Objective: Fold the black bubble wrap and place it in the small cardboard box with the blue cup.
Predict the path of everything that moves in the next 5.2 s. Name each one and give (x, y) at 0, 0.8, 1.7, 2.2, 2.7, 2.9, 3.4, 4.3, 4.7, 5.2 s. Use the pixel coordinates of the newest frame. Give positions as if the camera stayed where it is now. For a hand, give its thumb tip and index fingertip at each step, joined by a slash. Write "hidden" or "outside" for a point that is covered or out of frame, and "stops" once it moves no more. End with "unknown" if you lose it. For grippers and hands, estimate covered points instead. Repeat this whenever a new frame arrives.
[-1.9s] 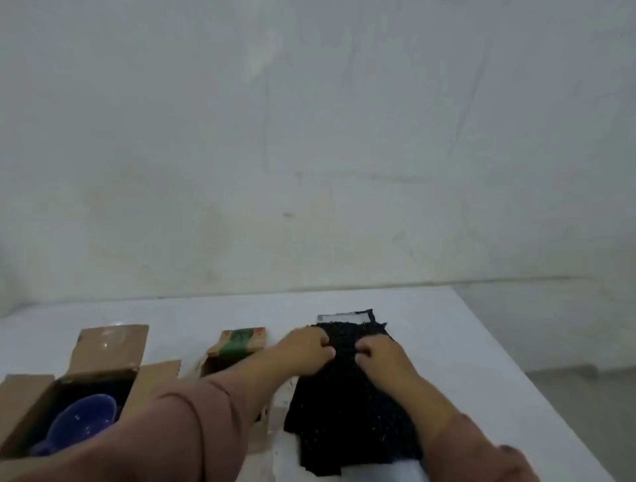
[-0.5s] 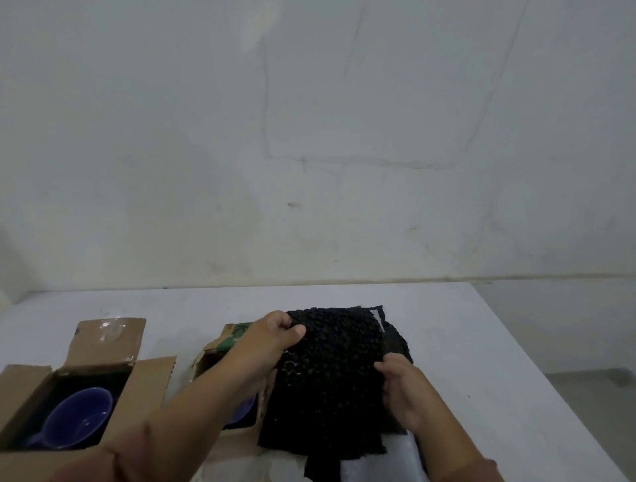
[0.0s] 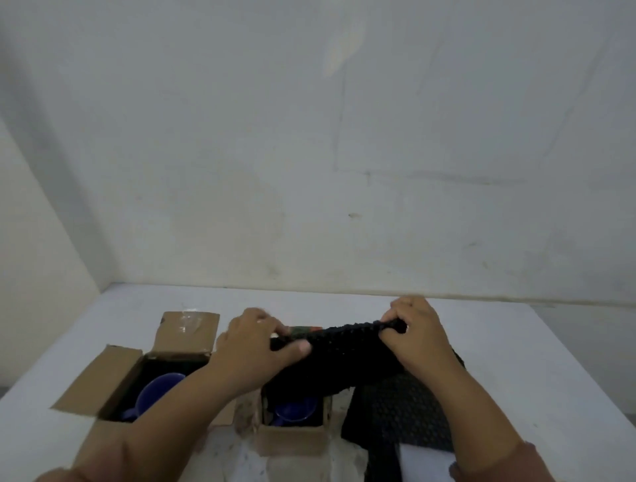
black bubble wrap sheet: (336, 358) (301, 348) (283, 364) (293, 361) stops
black bubble wrap sheet: (409, 409) (409, 409) (409, 409) (409, 409) (409, 409) (409, 409) (409, 409) (409, 409) (409, 409) (405, 381)
left hand: (306, 343)/(291, 336) (257, 329)/(272, 322) (277, 343)/(277, 363) (275, 361)/(282, 356) (282, 372)/(285, 363) (276, 377)/(283, 367) (268, 382)/(275, 368) (272, 372)/(281, 360) (270, 380)/(274, 377) (369, 387)/(386, 386)
right hand: (383, 330)/(377, 327) (336, 327)/(320, 327) (310, 340)/(306, 344) (310, 367)/(310, 351) (305, 364)/(300, 355) (309, 368)/(303, 362) (316, 374)/(305, 365) (317, 380)/(312, 366) (322, 384)/(316, 379) (414, 407)/(405, 391)

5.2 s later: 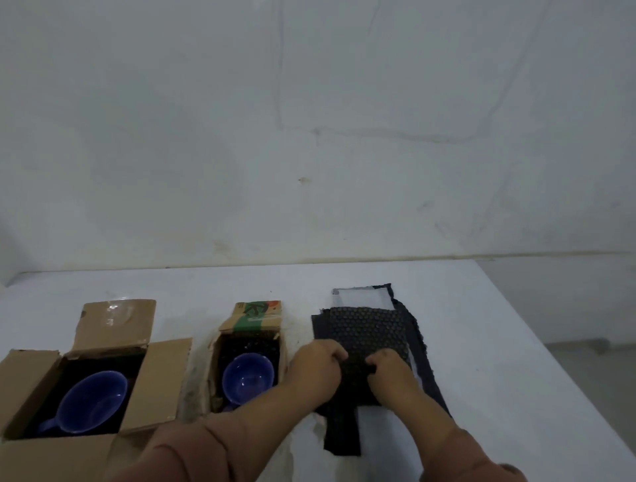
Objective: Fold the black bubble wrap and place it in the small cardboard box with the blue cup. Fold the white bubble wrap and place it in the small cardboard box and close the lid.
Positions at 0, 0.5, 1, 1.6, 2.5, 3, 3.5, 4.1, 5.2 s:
black bubble wrap sheet: (362, 350) (377, 349) (332, 335) (234, 297) (227, 384) (232, 405) (230, 415) hidden hidden
white bubble wrap sheet: (383, 432) (383, 432) (383, 432) (383, 432) (383, 432) (383, 432) (383, 432) (383, 432) (379, 360)
left hand: (327, 358)/(344, 355) (359, 351)/(359, 348) (302, 315)/(287, 280) (242, 307)/(243, 297) (217, 371)/(225, 370) (230, 395)/(244, 388) (233, 411)/(210, 421) (279, 371)/(292, 375) (350, 321)/(333, 300)
right hand: (372, 371)/(364, 356) (374, 387)/(364, 359) (357, 327)/(357, 297) (270, 302)/(285, 279) (286, 356)/(259, 359) (277, 380)/(256, 387) (274, 392)/(280, 401) (340, 353)/(325, 352) (385, 344)/(391, 317)

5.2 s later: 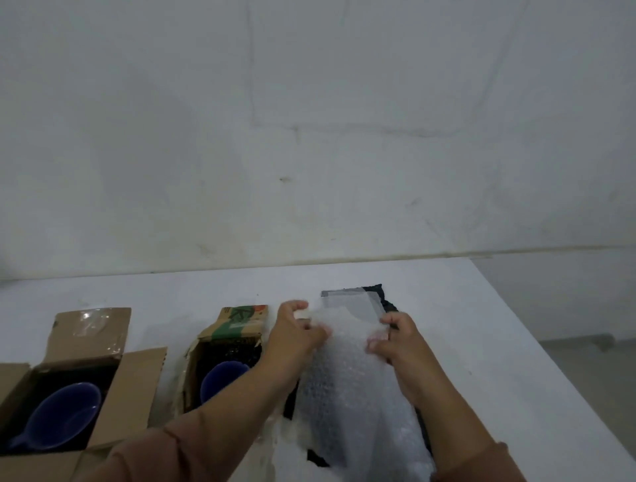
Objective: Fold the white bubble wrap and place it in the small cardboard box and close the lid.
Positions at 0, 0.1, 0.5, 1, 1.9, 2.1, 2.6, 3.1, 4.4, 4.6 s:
white bubble wrap sheet: (344, 373) (328, 357) (184, 338) (169, 372) (205, 387) (211, 386) (217, 384) (222, 404) stops
white bubble wrap sheet: (402, 432) (402, 432) (402, 432) (402, 432) (402, 432) (402, 432) (402, 432) (354, 380) (314, 326) (271, 337)
left hand: (329, 326)/(312, 304) (312, 323)/(304, 290) (245, 328)/(251, 299) (176, 341)/(185, 327) (205, 396)/(204, 362) (203, 397)/(211, 359) (208, 395)/(216, 353) (331, 391)/(342, 386) (295, 327)/(290, 289) (258, 325)/(261, 304)
right hand: (367, 349)/(373, 321) (352, 330)/(350, 298) (277, 259)/(278, 260) (250, 329)/(235, 328) (241, 362)/(239, 341) (248, 391)/(238, 349) (248, 393)/(230, 348) (374, 385)/(367, 372) (335, 335)/(336, 283) (307, 316)/(295, 301)

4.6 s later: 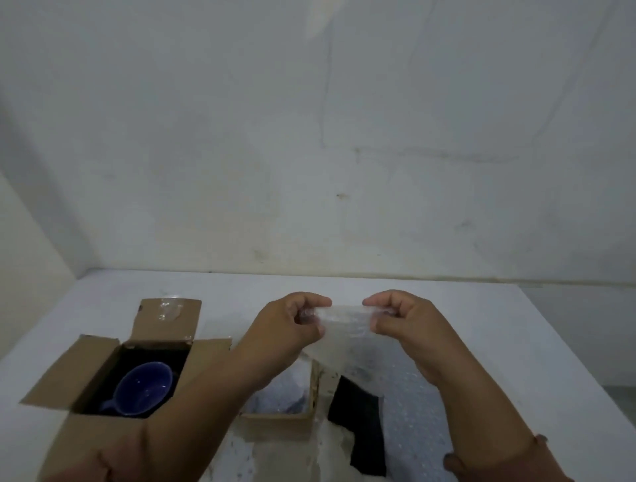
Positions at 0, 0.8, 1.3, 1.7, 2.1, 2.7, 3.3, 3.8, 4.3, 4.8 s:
white bubble wrap sheet: (346, 333) (241, 335) (260, 367) (267, 374) (268, 377) (270, 380) (277, 376) stops
white bubble wrap sheet: (412, 412) (412, 412) (412, 412) (412, 412) (412, 412) (412, 412) (412, 412) (414, 383) (407, 372) (345, 300)
left hand: (324, 324)/(330, 305) (253, 338)/(264, 315) (253, 365)/(251, 320) (259, 375)/(266, 345) (259, 394)/(262, 357) (260, 390)/(271, 351) (322, 363)/(339, 358) (404, 388)/(396, 379) (381, 349)/(396, 318) (331, 310)/(332, 281)
right hand: (368, 321)/(361, 305) (294, 330)/(284, 313) (300, 346)/(296, 344) (305, 356)/(287, 350) (303, 381)/(295, 352) (297, 378)/(284, 345) (403, 384)/(394, 373) (402, 406)/(400, 395) (418, 357)/(425, 313) (372, 276)/(382, 278)

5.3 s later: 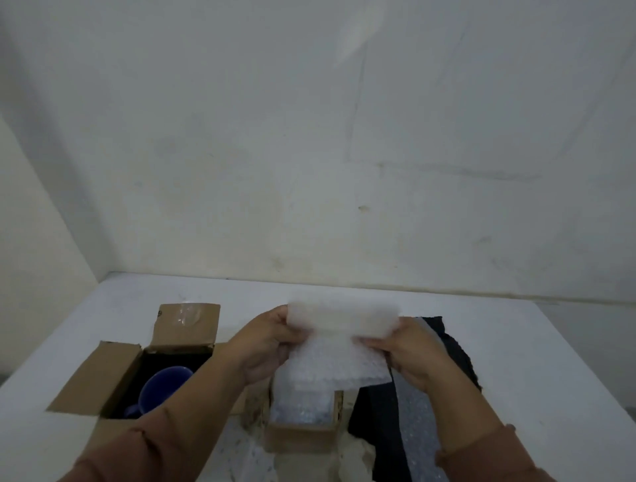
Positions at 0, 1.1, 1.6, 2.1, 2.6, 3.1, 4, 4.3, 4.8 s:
white bubble wrap sheet: (336, 345) (303, 387) (301, 385) (301, 386) (307, 388) (307, 402) stops
white bubble wrap sheet: (417, 412) (417, 412) (417, 412) (417, 412) (417, 412) (442, 405) (435, 322) (373, 336) (326, 373)
left hand: (302, 336)/(317, 320) (280, 404)/(292, 357) (280, 390)/(294, 360) (278, 393)/(287, 361) (278, 398)/(289, 358) (412, 412)/(412, 409) (380, 314)/(368, 296) (346, 327)/(347, 313) (284, 311)/(313, 328)
right hand: (360, 340)/(354, 335) (321, 374)/(319, 355) (327, 393)/(312, 355) (325, 398)/(317, 349) (326, 403)/(317, 359) (442, 412)/(444, 405) (429, 291)/(435, 296) (379, 299)/(387, 276) (360, 344)/(355, 342)

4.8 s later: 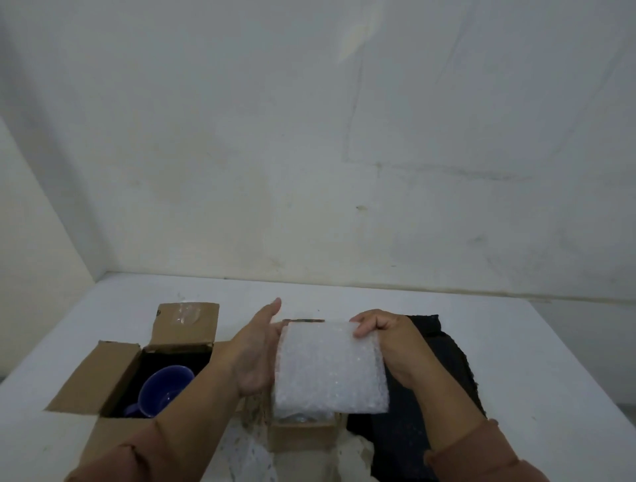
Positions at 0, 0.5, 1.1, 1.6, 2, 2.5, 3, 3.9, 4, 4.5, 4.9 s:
white bubble wrap sheet: (330, 368) (308, 380) (308, 376) (308, 376) (308, 383) (304, 387) (305, 387) (302, 389) (301, 388) (301, 395) (299, 388)
left hand: (285, 309)/(314, 326) (292, 345)/(291, 346) (289, 360)/(282, 317) (308, 402)/(309, 356) (289, 389)/(306, 354) (278, 382)/(293, 363) (277, 401)/(297, 358) (279, 397)/(299, 351) (279, 402)/(298, 356) (286, 395)/(302, 348) (279, 388)/(282, 352)
right hand: (360, 341)/(356, 339) (337, 358)/(336, 343) (322, 355)/(327, 322) (325, 361)/(325, 329) (325, 385)/(316, 347) (324, 382)/(321, 363) (326, 401)/(315, 350) (321, 388)/(309, 349) (322, 394)/(309, 350) (313, 406)/(304, 349) (318, 398)/(303, 342)

